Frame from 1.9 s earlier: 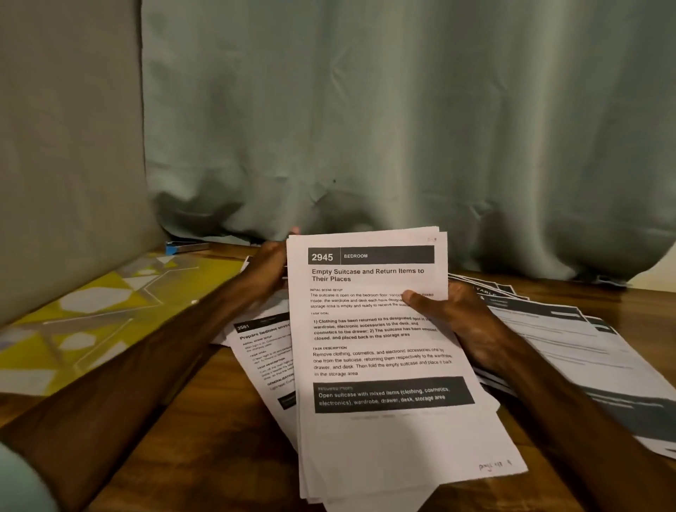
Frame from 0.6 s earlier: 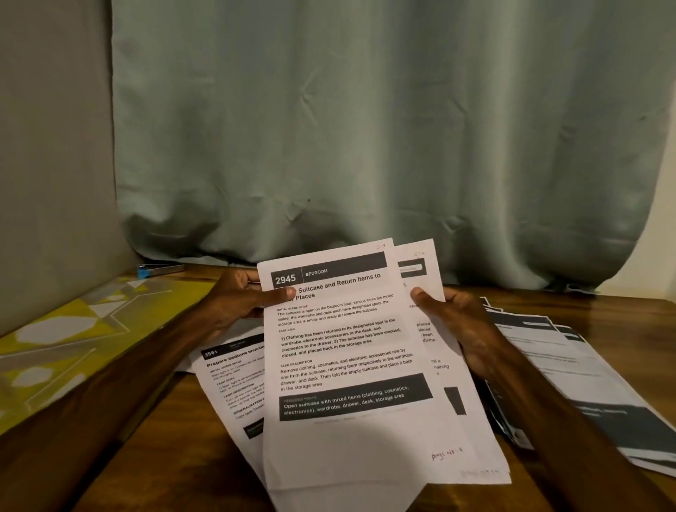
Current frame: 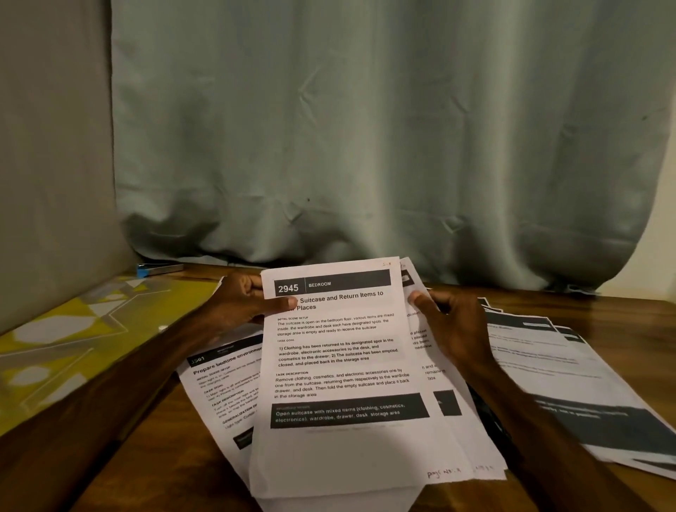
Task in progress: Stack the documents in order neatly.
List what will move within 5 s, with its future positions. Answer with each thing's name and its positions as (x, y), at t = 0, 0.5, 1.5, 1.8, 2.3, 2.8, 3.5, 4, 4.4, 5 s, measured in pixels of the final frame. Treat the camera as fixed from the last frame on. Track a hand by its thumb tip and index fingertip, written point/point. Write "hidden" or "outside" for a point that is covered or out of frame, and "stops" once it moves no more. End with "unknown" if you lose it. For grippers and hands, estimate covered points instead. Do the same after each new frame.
stack of printed documents: (346, 369) (334, 351) (302, 347) (302, 351) (301, 353) (303, 351) (315, 357) (255, 382) (327, 356) (310, 330)
Screen Cleaning Check sheets: (488, 449) (488, 449) (488, 449) (488, 449) (428, 382) (422, 364) (489, 255) (330, 325) (295, 350) (301, 333)
left hand: (293, 304)/(294, 293) (297, 274)/(296, 275) (272, 272)/(276, 274) (274, 274)/(277, 276) (276, 275)/(277, 276) (281, 274)/(276, 280) (289, 276)/(289, 279) (286, 273)/(289, 281) (271, 265)/(282, 285) (275, 274)/(282, 271)
right hand: (414, 293)/(409, 305) (413, 272)/(397, 272) (395, 340)/(407, 340) (383, 336)/(411, 341) (407, 314)/(410, 314) (412, 319)/(420, 302) (505, 292)/(518, 295) (393, 290)/(396, 288) (376, 306)/(374, 300) (433, 277)/(419, 292)

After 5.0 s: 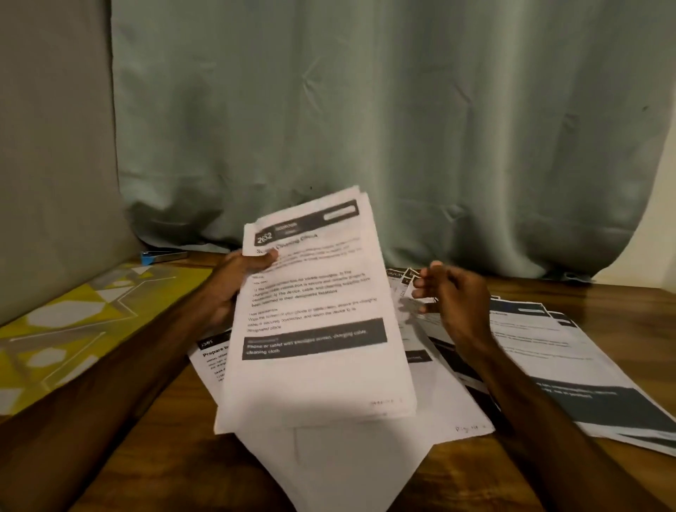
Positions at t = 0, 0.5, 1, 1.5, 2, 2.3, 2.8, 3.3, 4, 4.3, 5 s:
stack of printed documents: (314, 315) (293, 314) (293, 314) (293, 314) (293, 319) (296, 329) (291, 325) (272, 336) (346, 333) (344, 333) (352, 314)
Screen Cleaning Check sheets: (314, 311) (294, 311) (294, 311) (294, 310) (293, 317) (296, 326) (291, 323) (272, 330) hidden hidden hidden
Change Bed Sheets sheet: (438, 385) (438, 385) (419, 379) (413, 294) (440, 265) (464, 253) (491, 252) (386, 290) (351, 328) (351, 329) (373, 316)
left hand: (279, 261)/(286, 258) (268, 260)/(276, 257) (266, 261)/(272, 257) (268, 260)/(278, 256) (271, 260)/(284, 256) (276, 263)/(282, 260) (268, 261)/(268, 256) (282, 259)/(279, 255) (315, 273)/(320, 271) (311, 280)/(317, 269) (272, 246)/(281, 263)
right hand: (434, 263)/(420, 278) (382, 328)/(400, 315) (383, 326)/(408, 314) (443, 256)/(442, 255) (488, 255)/(489, 253) (489, 271)/(489, 273) (507, 289)/(519, 300) (440, 260)/(437, 262) (396, 271)/(405, 268) (385, 285)/(380, 275) (389, 290)/(388, 277)

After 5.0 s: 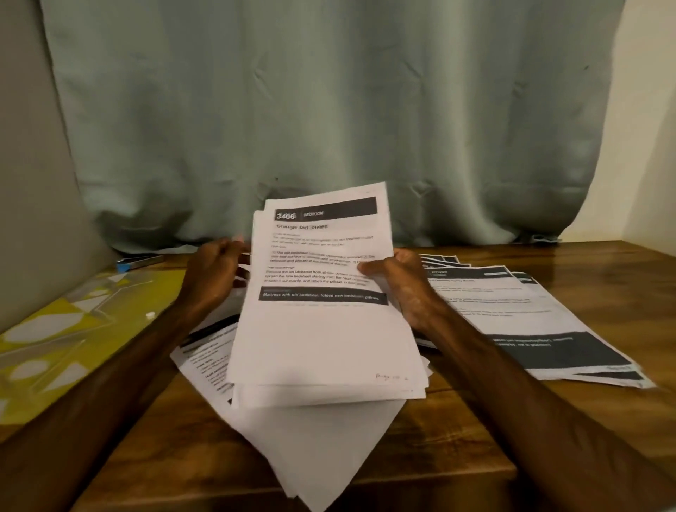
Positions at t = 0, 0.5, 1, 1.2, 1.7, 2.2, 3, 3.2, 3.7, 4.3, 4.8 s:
stack of printed documents: (325, 296) (324, 323) (303, 359) (329, 332) (335, 325) (350, 312) (374, 287) (393, 274) (320, 307) (337, 294) (331, 300)
Change Bed Sheets sheet: (325, 290) (324, 317) (303, 353) (328, 326) (335, 321) (349, 308) (377, 280) (397, 254) (325, 301) (336, 290) (330, 296)
Prepare Bedtime sheet: (296, 422) (296, 422) (296, 422) (234, 422) (240, 406) (247, 397) (246, 307) (295, 260) (218, 242) hidden hidden
printed sheet numbered 3437: hidden hidden hidden hidden hidden hidden (312, 422) (312, 422) (312, 422) (249, 357) (244, 351)
left hand: (241, 239)/(253, 255) (231, 347)/(190, 327) (219, 363)/(201, 328) (238, 367)/(196, 345) (242, 364)/(199, 331) (255, 340)/(250, 322) (237, 226)/(246, 229) (287, 203)/(301, 211) (256, 239)/(281, 265) (247, 353)/(209, 334) (236, 360)/(202, 328)
right hand: (358, 269)/(357, 257) (352, 283)/(345, 270) (321, 316)/(319, 295) (335, 303)/(329, 289) (343, 292)/(335, 279) (352, 285)/(340, 274) (370, 271)/(357, 261) (377, 268)/(368, 263) (350, 266)/(350, 259) (365, 260)/(362, 257) (362, 265)/(356, 255)

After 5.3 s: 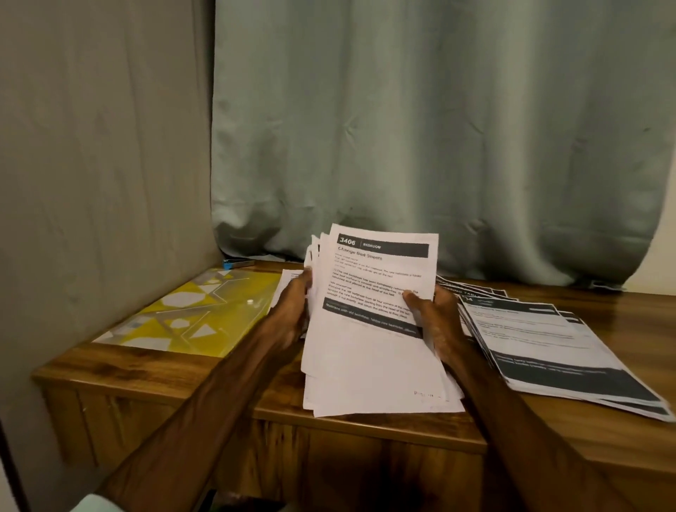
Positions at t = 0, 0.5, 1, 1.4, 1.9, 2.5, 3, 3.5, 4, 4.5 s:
stack of printed documents: (375, 320) (374, 286) (391, 269) (389, 270) (388, 274) (382, 356) (377, 359) (375, 355) (379, 348) (381, 345)
Change Bed Sheets sheet: (375, 318) (374, 286) (391, 272) (389, 270) (388, 274) (382, 356) (377, 359) (372, 353) (372, 347) (372, 356)
left hand: (316, 266)/(335, 282) (348, 248)/(345, 239) (362, 207)/(354, 203) (348, 163)/(352, 196) (365, 192)/(357, 197) (381, 268)/(377, 257) (376, 270)/(370, 266) (364, 267)/(361, 264) (352, 262)/(355, 261) (362, 273)/(361, 267)
right hand: (403, 291)/(407, 280) (402, 267)/(406, 256) (421, 234)/(432, 227) (454, 180)/(442, 202) (429, 225)/(433, 219) (389, 298)/(388, 292) (384, 308)/(382, 303) (390, 296)/(386, 295) (411, 277)/(401, 282) (408, 281)/(410, 284)

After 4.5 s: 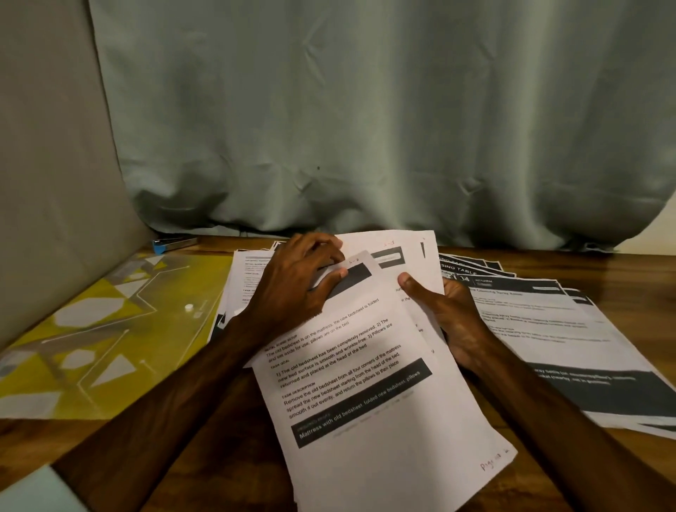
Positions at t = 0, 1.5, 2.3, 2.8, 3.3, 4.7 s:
Screen Cleaning Check sheets: (391, 262) (393, 269) (396, 273) (376, 267) (371, 264) (231, 235)
Change Bed Sheets sheet: (359, 380) (359, 379) (364, 378) (365, 376) (369, 379) (373, 352)
left hand: (341, 268)/(338, 258) (339, 272)/(333, 266) (314, 250)/(315, 267) (323, 279)/(315, 277) (318, 268)/(310, 270) (159, 174)/(168, 173)
right hand: (402, 278)/(402, 277) (408, 279)/(418, 262) (411, 282)/(438, 258) (396, 287)/(429, 263) (391, 303)/(420, 264) (415, 278)/(422, 264)

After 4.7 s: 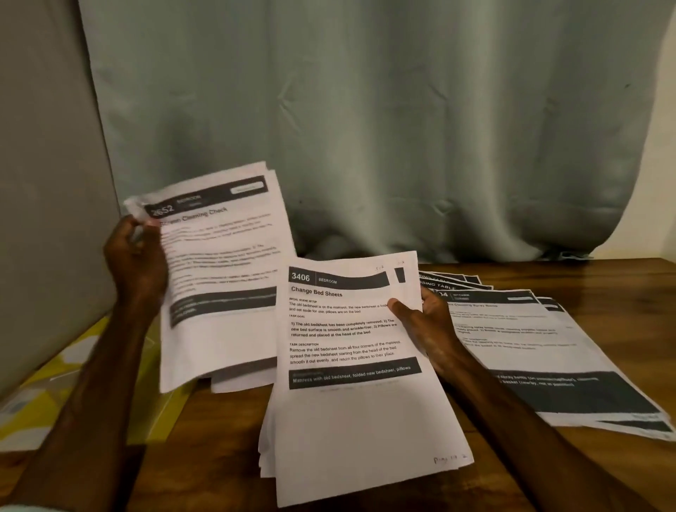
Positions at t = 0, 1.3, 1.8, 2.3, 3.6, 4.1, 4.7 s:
stack of printed documents: (357, 369) (374, 350) (363, 271) (369, 308) (365, 411) stops
Screen Cleaning Check sheets: (220, 269) (374, 347) (363, 271) (369, 308) (365, 411) stops
left hand: (153, 221)/(161, 219) (318, 277)/(293, 276) (284, 188)/(286, 190) (317, 224)/(312, 225) (351, 295)/(347, 285) (346, 296)/(340, 291) (346, 297)/(341, 293)

